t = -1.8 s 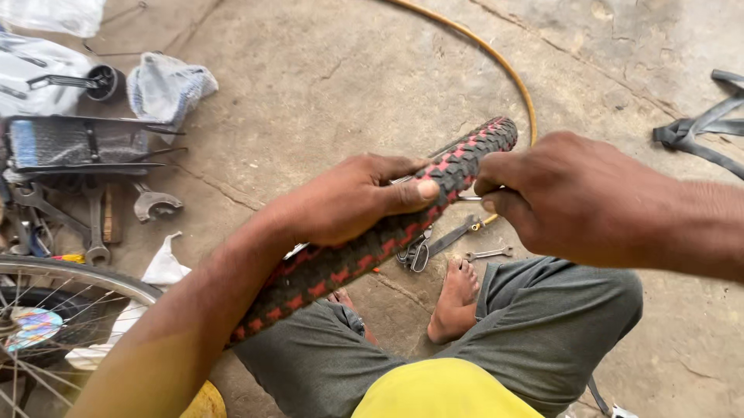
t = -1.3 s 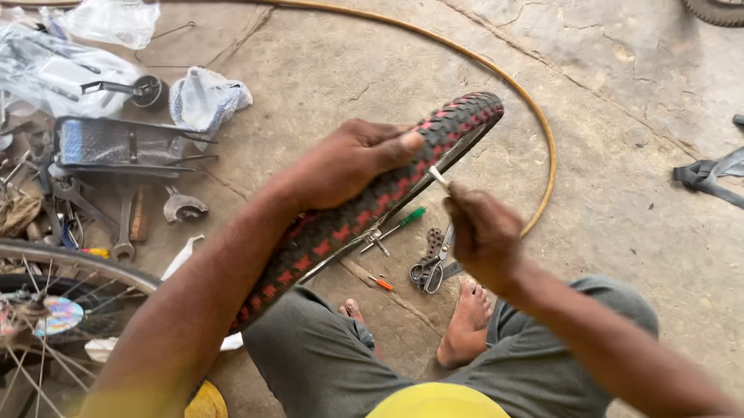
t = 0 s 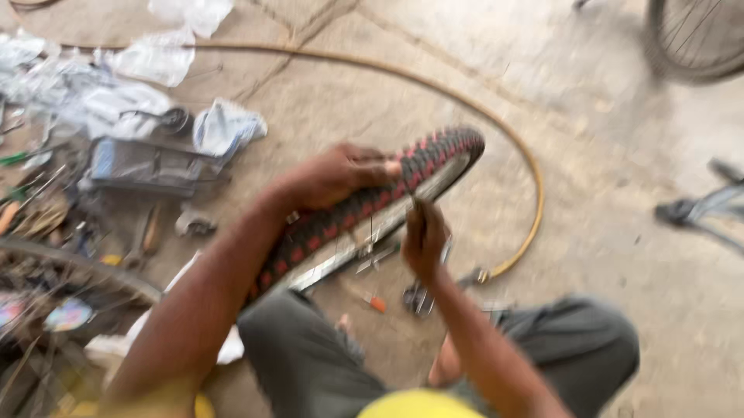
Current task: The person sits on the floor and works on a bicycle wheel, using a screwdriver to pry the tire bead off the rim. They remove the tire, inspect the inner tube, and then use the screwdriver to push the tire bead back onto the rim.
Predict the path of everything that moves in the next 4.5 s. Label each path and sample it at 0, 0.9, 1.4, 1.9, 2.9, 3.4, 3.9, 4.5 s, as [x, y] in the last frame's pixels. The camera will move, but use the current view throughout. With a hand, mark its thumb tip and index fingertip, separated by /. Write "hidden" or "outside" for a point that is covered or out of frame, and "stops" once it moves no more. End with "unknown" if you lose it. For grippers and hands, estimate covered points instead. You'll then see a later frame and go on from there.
bicycle wheel with red and black tire: [363, 215] [326, 221] [327, 209] [316, 207] [318, 201] [321, 208] [313, 202] [335, 204]
flat metal screwdriver (pry tool): [414, 200] [434, 189] [423, 184] [389, 172] [370, 251] [457, 195] [431, 195] [448, 190]
left hand: [403, 170]/[397, 159] [375, 198]/[369, 180] [393, 169]/[375, 158] [339, 154]/[317, 143] [374, 168]/[351, 124] [416, 188]/[375, 157] [404, 167]/[379, 152] [211, 162]/[206, 167]
right hand: [417, 209]/[419, 198] [452, 197]/[449, 194] [424, 192]/[423, 177] [394, 184]/[401, 179] [380, 263]/[380, 255] [465, 205]/[462, 203] [429, 197]/[425, 192] [441, 189]/[435, 189]

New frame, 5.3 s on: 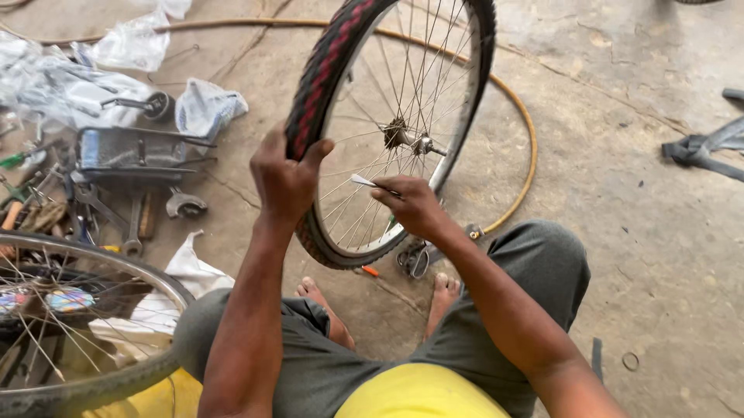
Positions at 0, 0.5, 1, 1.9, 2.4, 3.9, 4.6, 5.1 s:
bicycle wheel with red and black tire: [393, 128] [370, 112] [361, 112] [345, 99] [347, 100] [366, 98] [371, 88] [349, 93]
flat metal screwdriver (pry tool): [374, 185] [420, 55] [385, 56] [353, 79] [368, 48] hidden [348, 118] [342, 129]
left hand: [338, 141]/[302, 127] [374, 92]/[327, 69] [353, 97]/[320, 76] outside/[303, 43] [318, 16]/[305, 52] [342, 123]/[313, 120] [333, 125]/[295, 99] [298, 99]/[266, 66]
right hand: [376, 192]/[376, 182] [430, 57]/[431, 62] [401, 59]/[404, 66] [357, 89]/[340, 92] [372, 49]/[356, 52] [392, 41]/[403, 45] [353, 123]/[353, 125] [314, 144]/[308, 142]

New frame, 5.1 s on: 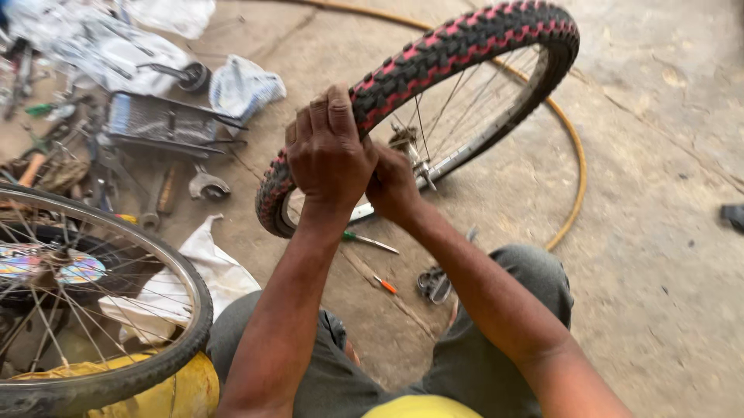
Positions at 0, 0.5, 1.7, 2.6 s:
bicycle wheel with red and black tire: [418, 122] [403, 132] [422, 129] [409, 120]
left hand: [359, 117]/[335, 80] [363, 148]/[319, 116] [381, 126]/[340, 131] [383, 103]/[347, 89]
right hand: [364, 163]/[359, 160] [379, 164]/[378, 166] [357, 154]/[347, 155] [313, 197]/[311, 192]

